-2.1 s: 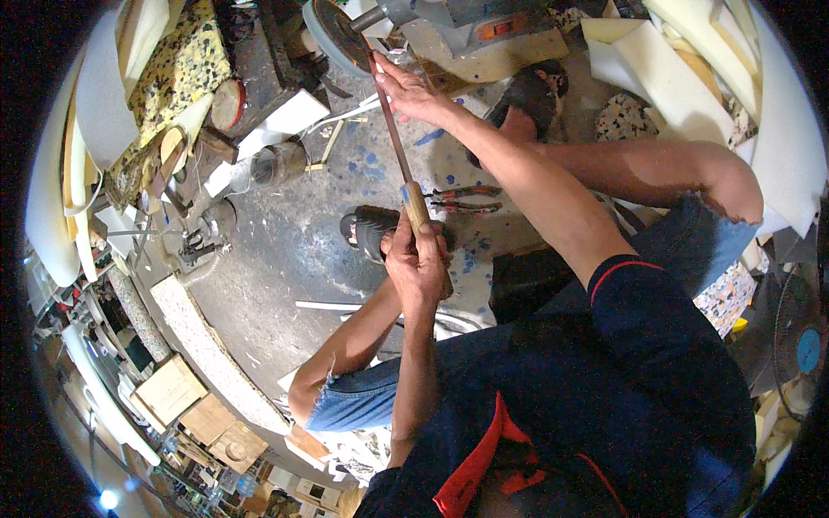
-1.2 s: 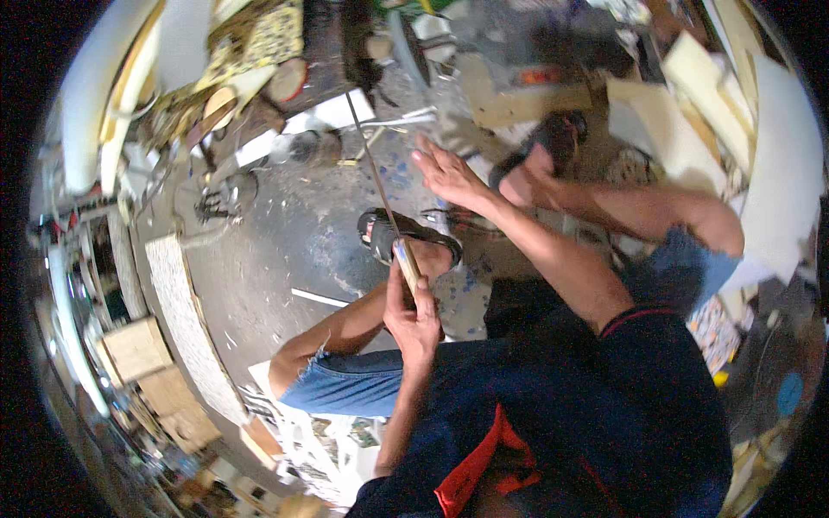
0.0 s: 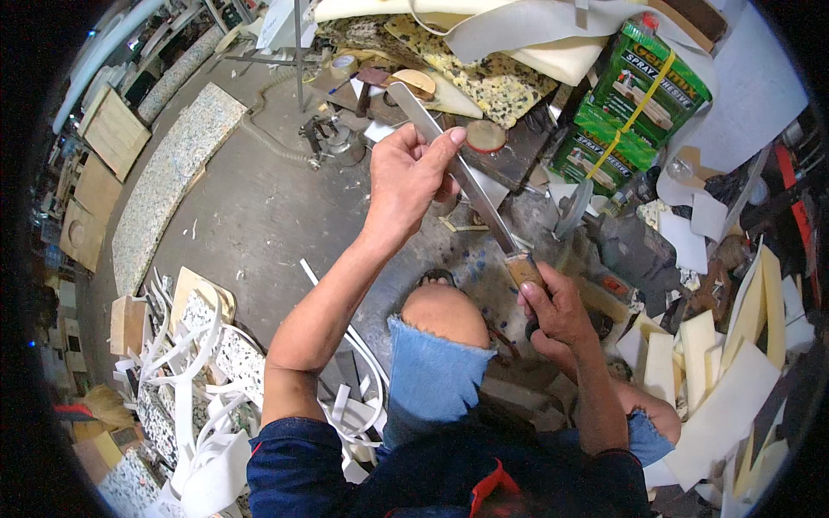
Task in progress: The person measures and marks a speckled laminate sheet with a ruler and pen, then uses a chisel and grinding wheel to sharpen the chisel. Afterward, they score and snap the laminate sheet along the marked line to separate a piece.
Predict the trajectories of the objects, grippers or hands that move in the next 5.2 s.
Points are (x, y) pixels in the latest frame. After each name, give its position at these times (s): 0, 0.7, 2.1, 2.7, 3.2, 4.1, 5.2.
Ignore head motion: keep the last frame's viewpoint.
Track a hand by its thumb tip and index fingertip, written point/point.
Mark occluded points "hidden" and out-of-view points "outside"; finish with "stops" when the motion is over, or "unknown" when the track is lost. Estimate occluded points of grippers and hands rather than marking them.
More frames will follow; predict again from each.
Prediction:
long knife with light wooden handle: (482, 207) (509, 206) (522, 243) (427, 198) (398, 201) (325, 191) (405, 92)
left hand: (460, 129)/(444, 155) (486, 136)/(490, 140) (488, 156)/(491, 162) (392, 147)/(391, 158) (330, 160)/(338, 172) (332, 200)/(342, 205) (410, 88)/(406, 93)
right hand: (524, 285)/(523, 288) (545, 293)/(536, 299) (536, 295)/(537, 304) (574, 277)/(588, 277) (567, 245)/(575, 236) (364, 237)/(370, 212) (457, 152)/(475, 143)

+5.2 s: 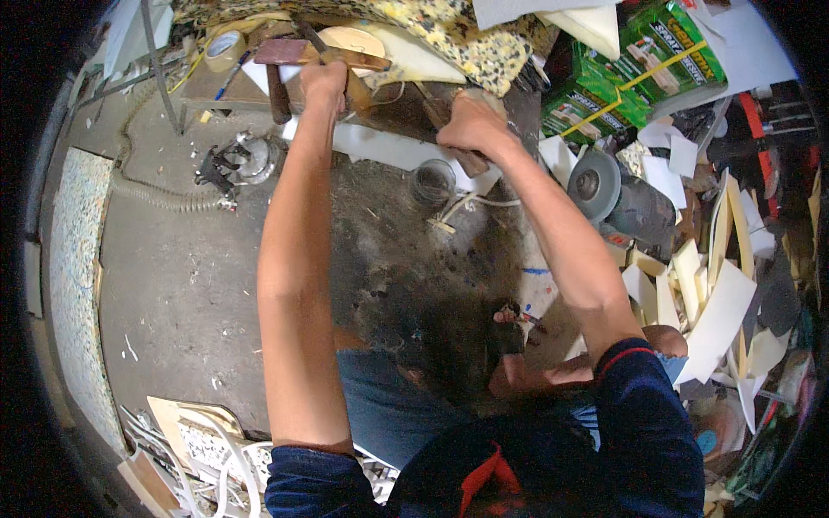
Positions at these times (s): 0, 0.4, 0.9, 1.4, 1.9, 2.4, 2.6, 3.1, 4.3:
long knife with light wooden handle: (332, 62) (339, 67) (348, 73) stops
long knife with dark wooden handle: (443, 126) (535, 202) (584, 283) (591, 247) (582, 233) (592, 259) (601, 276) (622, 320) (591, 251)
left hand: (340, 55)/(331, 62) (350, 57)/(326, 66) (494, 179)/(484, 177) (563, 205)/(553, 192) (563, 198)/(557, 186) (567, 203)/(562, 188) (572, 211)/(567, 194) (596, 252)/(587, 232) (568, 207)/(560, 193)
right hand: (452, 143)/(464, 121) (560, 273)/(567, 236) (585, 316)/(577, 316) (594, 266)/(583, 271) (593, 251)/(581, 258) (607, 285)/(596, 292) (614, 303)/(602, 310) (631, 362)/(619, 358) (607, 278)/(596, 287)

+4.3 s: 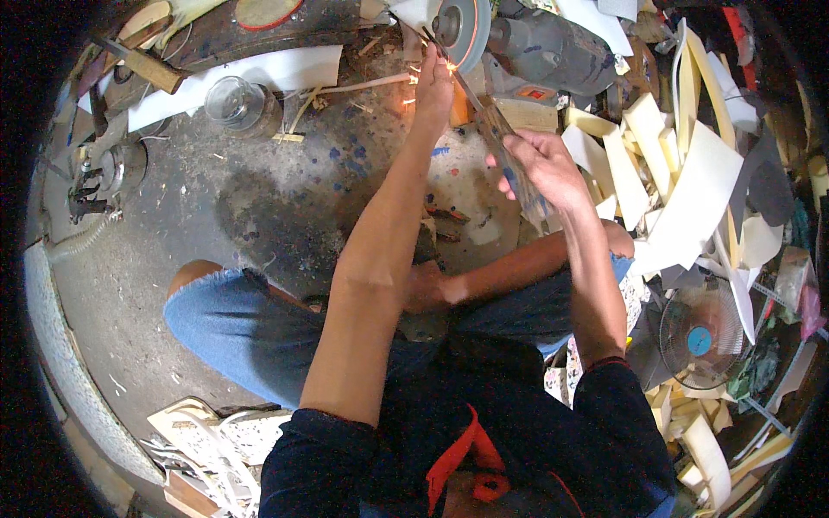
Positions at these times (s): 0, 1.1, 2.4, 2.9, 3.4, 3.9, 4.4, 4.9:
long knife with dark wooden handle: (477, 106) (489, 144) (433, 118) (427, 176) (455, 181) (441, 93) (440, 83) (432, 125)
left hand: (442, 60)/(436, 49) (501, 149)/(498, 161) (460, 131)/(451, 139) (460, 194)/(456, 204) (458, 208)/(454, 213) (465, 95)/(457, 104) (460, 87)/(456, 99) (460, 142)/(450, 150)
right hand: (506, 137)/(494, 153) (496, 182)/(495, 178) (441, 68)/(436, 53) (441, 65)/(441, 45) (456, 92)/(457, 73) (451, 57)/(444, 43) (446, 54)/(438, 40) (442, 56)/(439, 42)

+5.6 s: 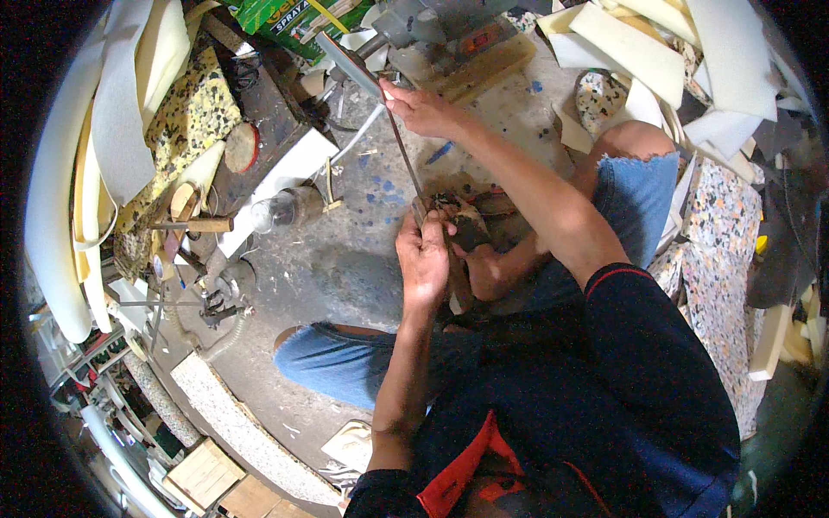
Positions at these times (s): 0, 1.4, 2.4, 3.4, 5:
long knife with light wooden handle: (189, 225) (189, 225) (189, 225) (189, 225) (189, 283)
long knife with dark wooden handle: (418, 194) (285, 247) (292, 239) (278, 114) hidden
left hand: (431, 209)/(445, 213) (202, 252)/(210, 249) (211, 260)/(213, 238) (241, 319)/(239, 306) (250, 464)/(254, 465)
right hand: (387, 103)/(383, 83) (388, 237)/(397, 236) (400, 235)/(398, 235) (289, 118)/(296, 109) (196, 292)/(188, 279)

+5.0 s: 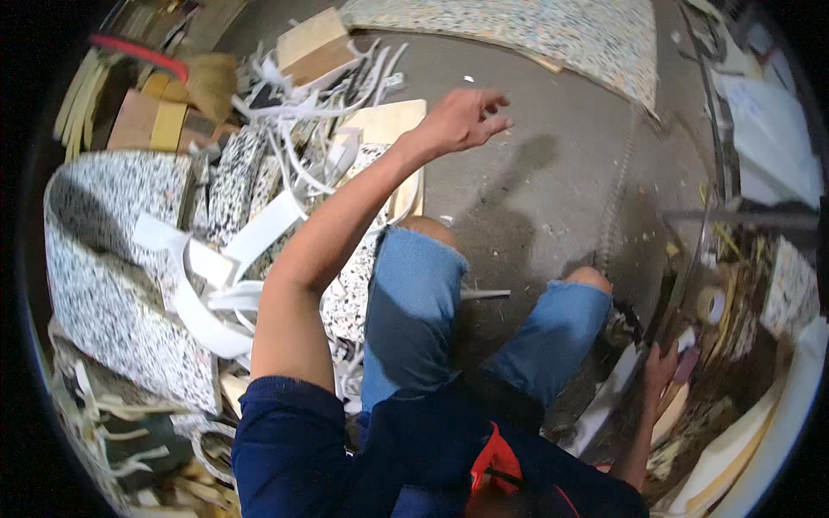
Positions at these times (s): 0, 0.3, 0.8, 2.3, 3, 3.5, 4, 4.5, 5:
long knife with light wooden handle: (674, 317) (712, 266) (719, 88) (613, 59) (614, 72) outside outside stops
left hand: (496, 120)/(489, 103) (398, 176)/(386, 168) (396, 209)/(376, 191) (329, 42)/(319, 43) outside outside stops
right hand: (654, 341)/(671, 333) (698, 299)/(717, 293) (719, 144)/(728, 138) (600, 72)/(607, 80) (601, 84)/(610, 91) (566, 5)/(575, 8) outside stops

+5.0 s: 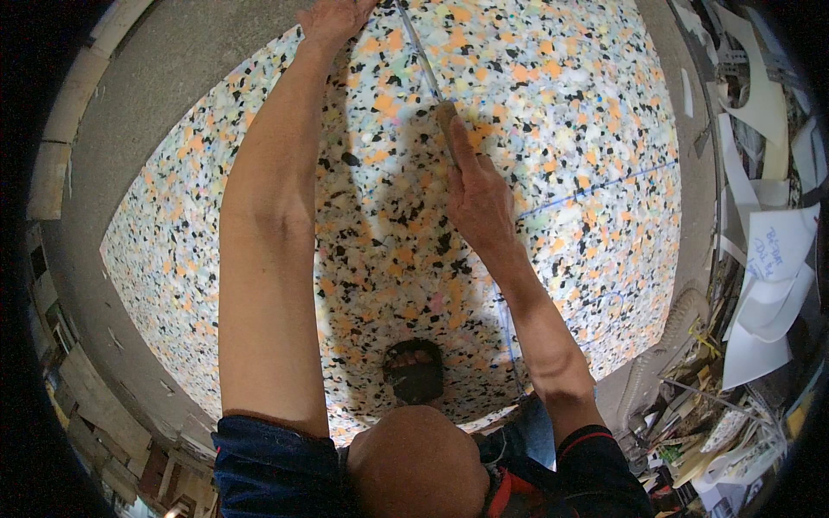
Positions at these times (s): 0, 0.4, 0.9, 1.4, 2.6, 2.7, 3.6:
long knife with light wooden handle: (439, 98) (425, 66) (422, 60) (431, 77) (442, 105) (451, 128) (447, 128)
right hand: (454, 170)/(460, 119) (440, 131)/(441, 78) (435, 123)/(436, 70) (443, 145)/(443, 90) (462, 176)/(462, 126) (472, 202)/(473, 152) (465, 200)/(466, 151)

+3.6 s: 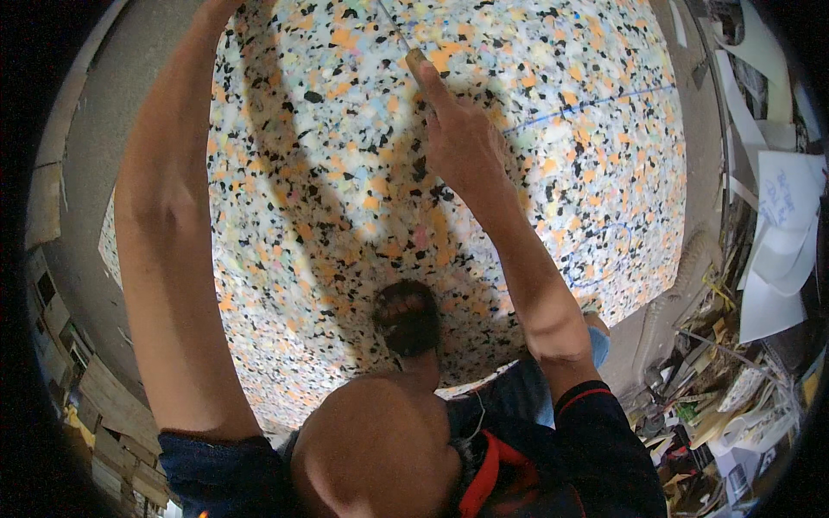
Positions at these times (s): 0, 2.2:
long knife with light wooden handle: (411, 52) (497, 224)
right hand: (440, 124)/(434, 72) (501, 275)/(503, 235)

